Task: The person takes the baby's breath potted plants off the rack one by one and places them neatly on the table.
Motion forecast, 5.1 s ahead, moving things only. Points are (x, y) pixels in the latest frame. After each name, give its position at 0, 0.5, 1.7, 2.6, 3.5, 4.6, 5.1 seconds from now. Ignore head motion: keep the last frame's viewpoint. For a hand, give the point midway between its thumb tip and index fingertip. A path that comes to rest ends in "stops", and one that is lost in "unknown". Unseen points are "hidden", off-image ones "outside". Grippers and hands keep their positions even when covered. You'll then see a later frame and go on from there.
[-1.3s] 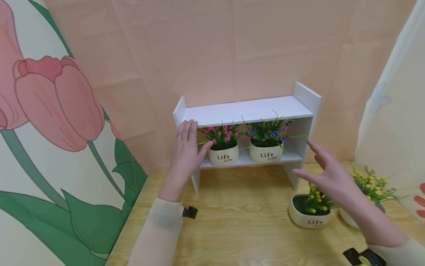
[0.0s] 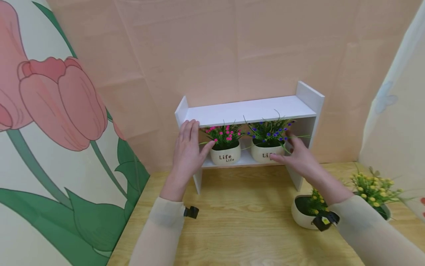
blue-flowered plant in white pot: (268, 143) (268, 143) (268, 143) (269, 145) (273, 154) (273, 171) (269, 180)
right hand: (286, 141) (284, 138) (278, 143) (284, 142) (291, 154) (287, 172) (280, 179)

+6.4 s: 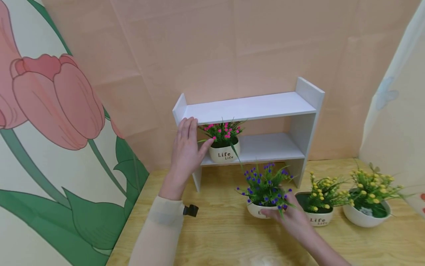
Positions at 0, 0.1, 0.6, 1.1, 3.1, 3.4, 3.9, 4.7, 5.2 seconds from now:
blue-flowered plant in white pot: (265, 197) (265, 197) (264, 203) (265, 205) stops
right hand: (269, 195) (269, 197) (268, 205) (269, 205) (287, 208) (292, 207) (297, 201) (291, 179) (289, 166)

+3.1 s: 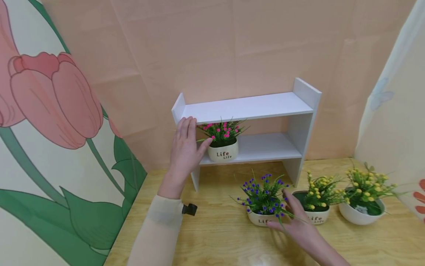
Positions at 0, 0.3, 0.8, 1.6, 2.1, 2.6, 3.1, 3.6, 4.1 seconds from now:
right hand: (285, 206) (289, 205) (294, 199) (289, 178) (287, 165) (289, 150) (291, 133) (293, 125) unknown

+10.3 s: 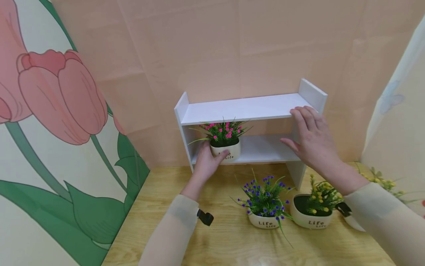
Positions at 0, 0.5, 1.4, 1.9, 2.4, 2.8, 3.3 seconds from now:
pink-flowered plant in white pot: (225, 143) (225, 143) (224, 144) (224, 146) (224, 151) (220, 157) hidden
left hand: (228, 144) (228, 143) (229, 143) (228, 146) (228, 152) (225, 158) unknown

